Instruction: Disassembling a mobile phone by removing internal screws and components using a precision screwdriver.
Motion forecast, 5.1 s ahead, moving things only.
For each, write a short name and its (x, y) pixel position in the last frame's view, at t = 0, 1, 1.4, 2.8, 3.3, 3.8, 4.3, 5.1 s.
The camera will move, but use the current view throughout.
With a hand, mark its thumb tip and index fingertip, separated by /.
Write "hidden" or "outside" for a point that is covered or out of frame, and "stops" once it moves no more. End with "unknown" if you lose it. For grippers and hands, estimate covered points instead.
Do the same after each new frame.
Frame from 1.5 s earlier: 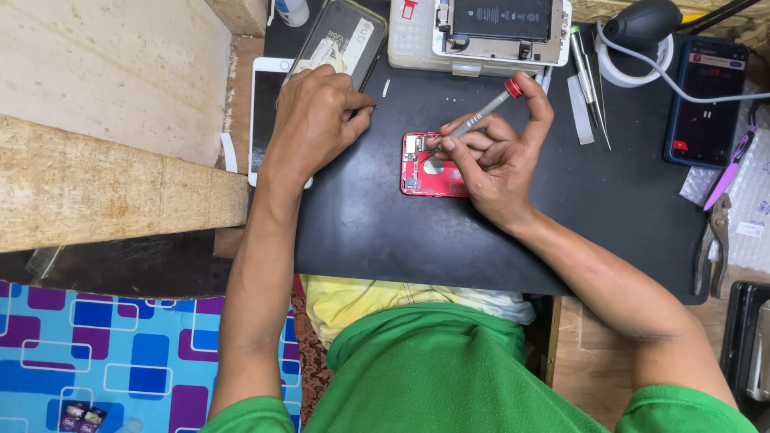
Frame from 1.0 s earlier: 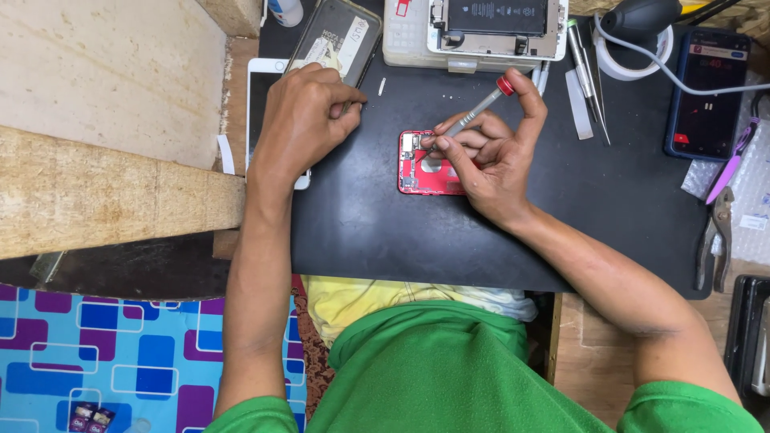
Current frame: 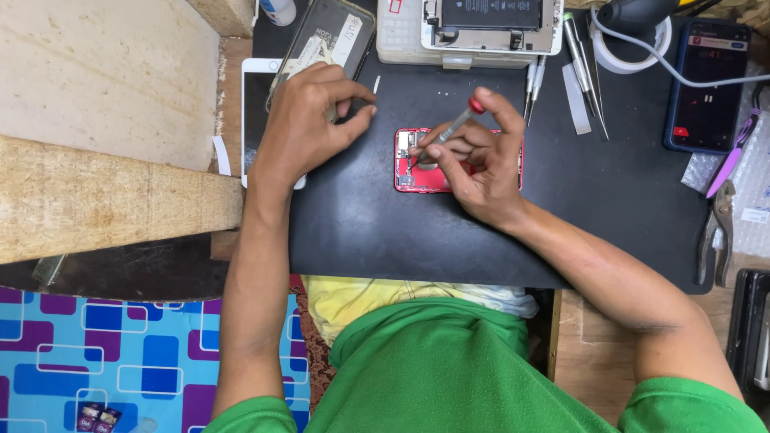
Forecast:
red-capped precision screwdriver: (450, 130) (467, 129) (466, 163) (455, 172) stops
left hand: (369, 107)/(372, 101) (413, 145)/(415, 148) (405, 138)/(409, 131) (402, 138)/(408, 133) (401, 137)/(405, 134) (352, 65)/(364, 77) (348, 57)/(355, 69) (384, 104)/(387, 94)
right hand: (432, 149)/(477, 100) (455, 139)/(472, 126) (467, 167)/(464, 157) (451, 172)/(448, 169) (451, 171)/(449, 167) (450, 175)/(450, 162) (444, 173)/(443, 156) (447, 176)/(449, 160)

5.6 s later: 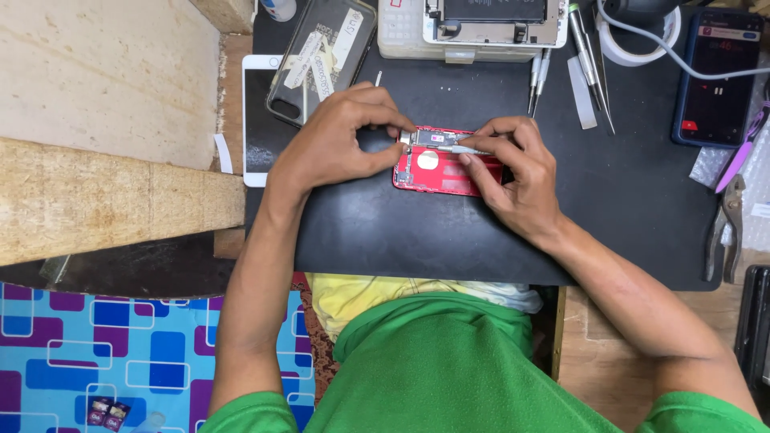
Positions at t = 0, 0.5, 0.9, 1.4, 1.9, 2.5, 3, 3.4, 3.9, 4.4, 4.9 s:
red-capped precision screwdriver: (467, 150) (469, 148) (468, 147) (468, 147) (486, 139) (519, 164) (607, 92) (576, 73) (562, 100) stops
left hand: (398, 144)/(412, 133) (404, 147)/(412, 134) (373, 94)/(372, 95) (358, 95)/(360, 87) (356, 93)/(362, 85) (422, 214)/(438, 117) (422, 191)/(437, 119) (424, 196)/(434, 114) (377, 78)/(375, 64) (293, 62)/(300, 33) (309, 56)/(309, 33)
right hand: (464, 152)/(465, 140) (466, 150)/(462, 139) (466, 149)/(467, 137) (465, 150)/(466, 138) (486, 139)/(482, 141) (480, 197)/(525, 175) (595, 106)/(583, 120) (560, 91)/(574, 73) (484, 154)/(481, 142) (401, 182)/(402, 168) (403, 177)/(406, 166)

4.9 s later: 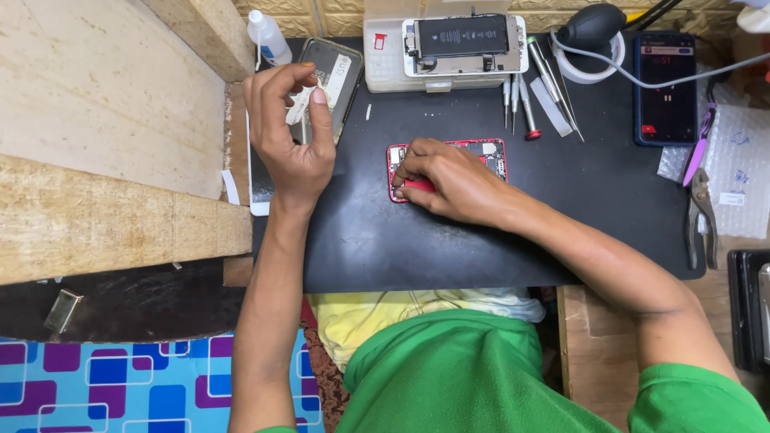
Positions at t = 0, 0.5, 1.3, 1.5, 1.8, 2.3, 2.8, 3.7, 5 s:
red-capped precision screwdriver: (527, 109) (527, 109) (527, 109) (527, 109) (527, 109) (529, 100) (530, 93) (582, 75) (399, 163)
tiny metal bracket: (398, 190) (382, 155) (369, 131) stops
left hand: (312, 90)/(311, 72) (318, 89)/(314, 74) (322, 88)/(319, 75) (321, 88)/(318, 75) (321, 86)/(320, 77) (330, 90)/(336, 80) (345, 89)/(351, 79) (349, 90)/(353, 85) (356, 96)/(357, 90)
right hand: (398, 194)/(400, 184) (387, 158)/(386, 155) (372, 136)/(372, 128) (370, 132)/(372, 126) (367, 130)/(368, 122) (449, 102)/(446, 93) (525, 117)/(532, 92) (583, 65)/(601, 51) (403, 188)/(419, 153)

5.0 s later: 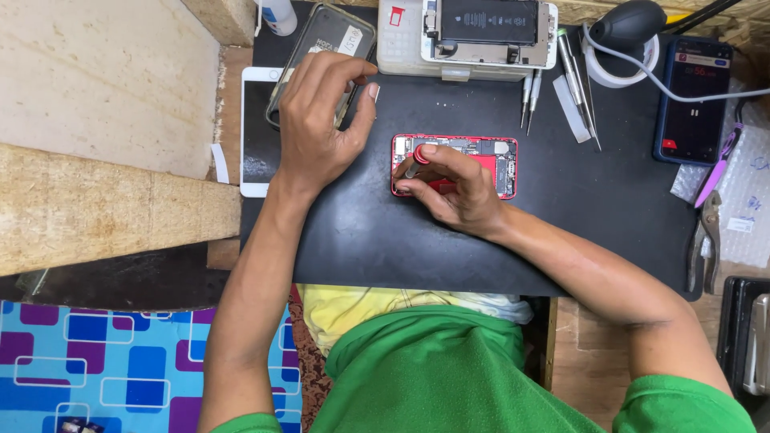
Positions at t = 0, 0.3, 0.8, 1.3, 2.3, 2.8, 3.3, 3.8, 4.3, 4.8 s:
red-capped precision screwdriver: (411, 170) (411, 172) (406, 180) (409, 174) (416, 167) (415, 166) (412, 174) (431, 147) (415, 170) (410, 177)
left hand: (367, 81)/(370, 75) (368, 81)/(371, 76) (367, 80)/(370, 76) (368, 83)/(369, 77) (368, 81)/(371, 76) (369, 80)/(370, 77) (366, 81)/(367, 78) (390, 109)/(392, 110) (385, 101)/(387, 98) (384, 101)/(388, 98)
right hand: (407, 185)/(431, 152) (406, 187)/(427, 154) (399, 189)/(413, 166) (413, 182)/(419, 157) (405, 186)/(427, 143) (407, 186)/(425, 145) (403, 191)/(423, 157) (408, 169)/(449, 110) (402, 187)/(429, 148) (398, 187)/(419, 157)

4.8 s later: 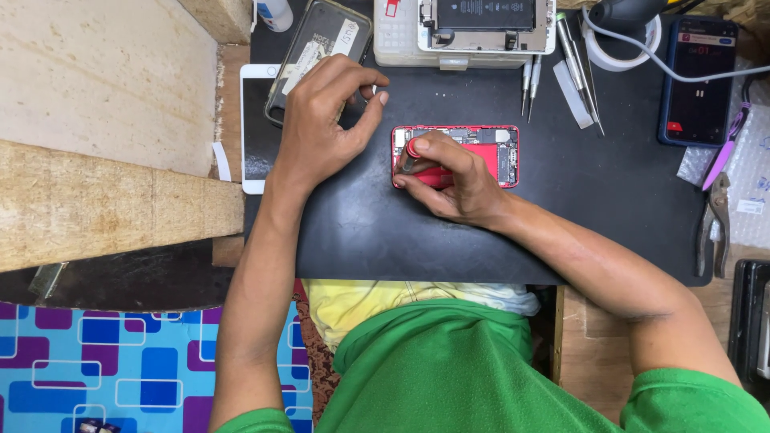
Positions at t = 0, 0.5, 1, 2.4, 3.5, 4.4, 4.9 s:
red-capped precision screwdriver: (408, 164) (409, 158) (432, 129) (434, 119) (407, 156) stops
left hand: (381, 91)/(385, 87) (380, 91)/(383, 89) (381, 114)/(394, 112) (339, 129)/(351, 121) (343, 79)/(342, 80) stops
right hand: (399, 178)/(418, 145) (406, 177)/(424, 136) (414, 152)/(459, 89) (416, 140)/(466, 75) (407, 171)/(420, 138) (413, 168)/(419, 139) (416, 165)/(424, 137)

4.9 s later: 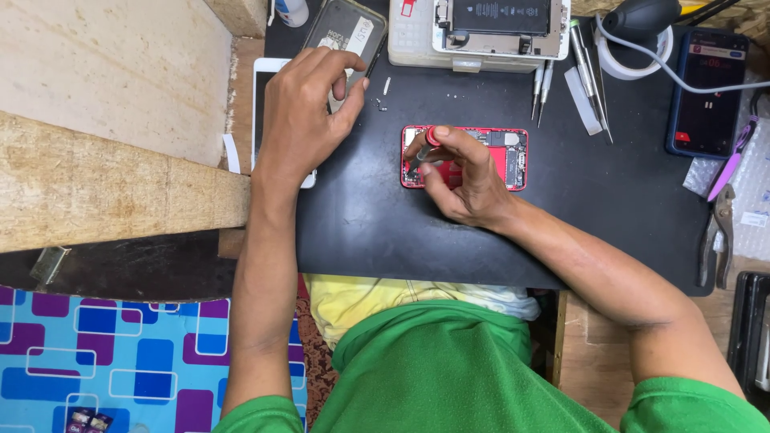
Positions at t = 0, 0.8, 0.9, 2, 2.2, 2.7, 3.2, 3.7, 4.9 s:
red-capped precision screwdriver: (422, 154) (427, 148) (439, 135) (464, 114) (463, 116) stops
left hand: (359, 78)/(362, 73) (367, 83)/(368, 78) (371, 112)/(383, 103) (359, 120)/(364, 112) (357, 118)/(365, 111) (356, 120)/(364, 111) (352, 120)/(362, 116) (357, 120)/(366, 114) (350, 115)/(363, 112)
right hand: (427, 164)/(438, 136) (415, 168)/(443, 131) (423, 155)/(466, 107) (444, 130)/(508, 80) (444, 132)/(505, 82) (442, 133)/(500, 84) stops

